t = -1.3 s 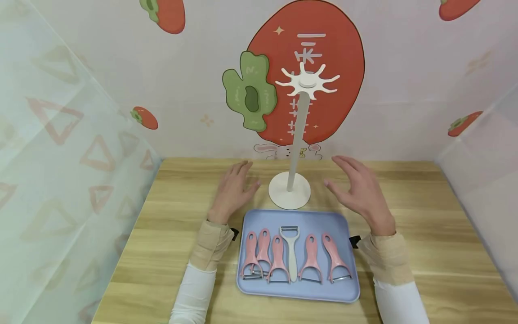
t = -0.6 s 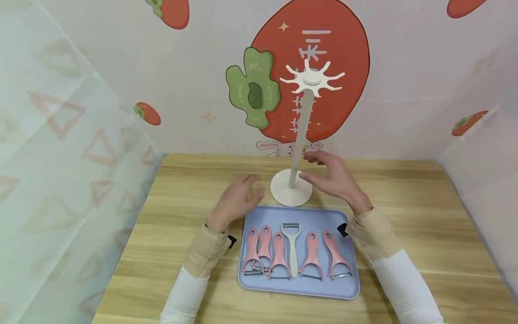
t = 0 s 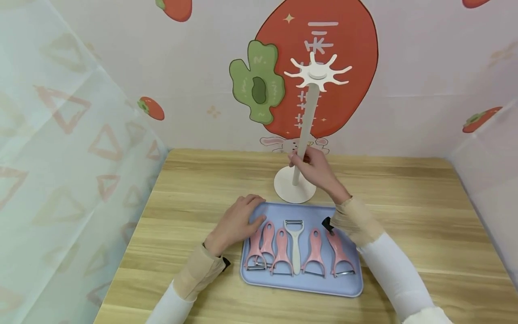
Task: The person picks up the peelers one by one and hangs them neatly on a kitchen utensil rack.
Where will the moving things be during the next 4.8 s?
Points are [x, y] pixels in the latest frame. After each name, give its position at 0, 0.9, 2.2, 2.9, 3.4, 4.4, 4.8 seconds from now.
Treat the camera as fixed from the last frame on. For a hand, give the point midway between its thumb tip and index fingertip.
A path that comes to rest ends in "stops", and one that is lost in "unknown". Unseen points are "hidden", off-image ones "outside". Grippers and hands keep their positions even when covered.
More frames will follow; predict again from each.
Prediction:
pink peeler: [255, 248] [255, 248] [257, 247] [255, 239] [252, 227] [258, 191] [257, 175]
left hand: [262, 210] [253, 237] [253, 242] [251, 235] [253, 226] [257, 189] [256, 173]

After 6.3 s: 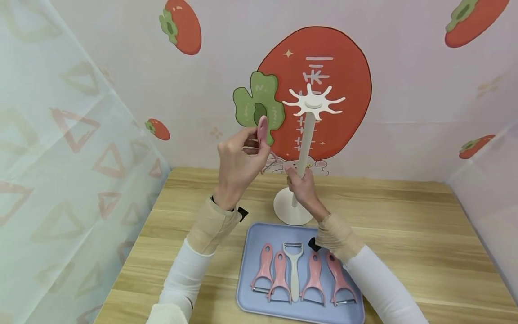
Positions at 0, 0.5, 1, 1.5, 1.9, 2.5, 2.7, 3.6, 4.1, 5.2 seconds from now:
pink peeler: [263, 139] [270, 120] [275, 109] [280, 104] [284, 103] [288, 105] [289, 105] [291, 109] [292, 112] [295, 115]
left hand: [260, 137] [266, 118] [273, 107] [278, 103] [283, 102] [287, 103] [286, 106] [289, 109] [291, 112] [292, 118]

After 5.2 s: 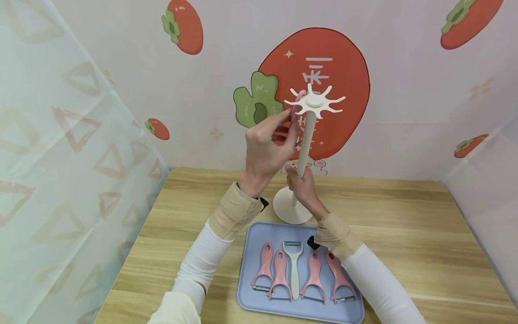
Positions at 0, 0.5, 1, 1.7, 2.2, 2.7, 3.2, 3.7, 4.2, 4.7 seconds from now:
left hand: [293, 118] [293, 122] [288, 126] [268, 158] [263, 192] [264, 220] [266, 246] [270, 254] [268, 252] [263, 255]

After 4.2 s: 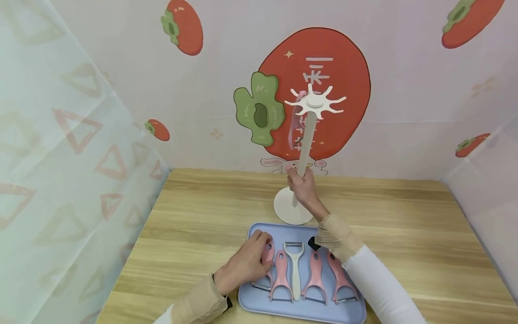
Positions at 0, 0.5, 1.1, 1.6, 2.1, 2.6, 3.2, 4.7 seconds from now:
pink peeler: [266, 265] [267, 262] [266, 254] [267, 235] [268, 220] [269, 201] [273, 173] [280, 122]
left hand: [269, 252] [264, 256] [265, 248] [268, 229] [268, 216] [269, 198] [270, 170] [275, 118]

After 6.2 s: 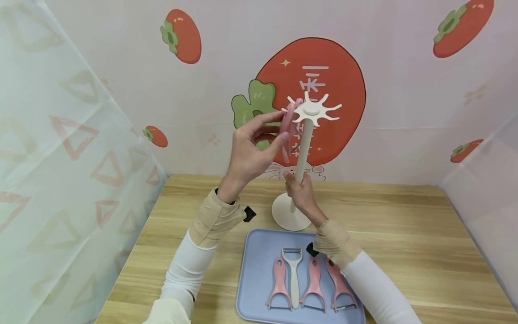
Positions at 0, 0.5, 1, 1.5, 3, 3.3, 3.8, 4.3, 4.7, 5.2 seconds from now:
left hand: [283, 125] [287, 126] [286, 128] [285, 134] [278, 180] [282, 200] [282, 226] [278, 245] [275, 263] [279, 269]

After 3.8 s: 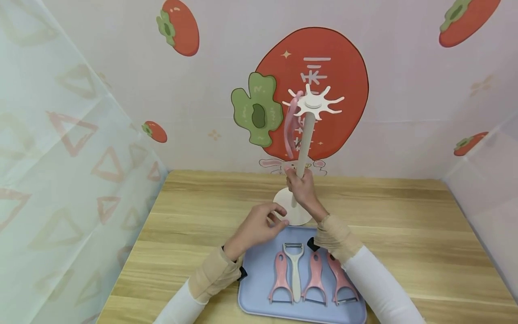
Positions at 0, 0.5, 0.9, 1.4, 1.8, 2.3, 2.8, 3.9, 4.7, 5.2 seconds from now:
pink peeler: [281, 277] [281, 277] [281, 277] [281, 278] [277, 276] [276, 273] [274, 266] [274, 244] [278, 211] [280, 198]
left hand: [283, 221] [279, 241] [276, 258] [280, 265] [276, 266] [275, 268] [271, 263] [276, 235] [278, 204] [280, 192]

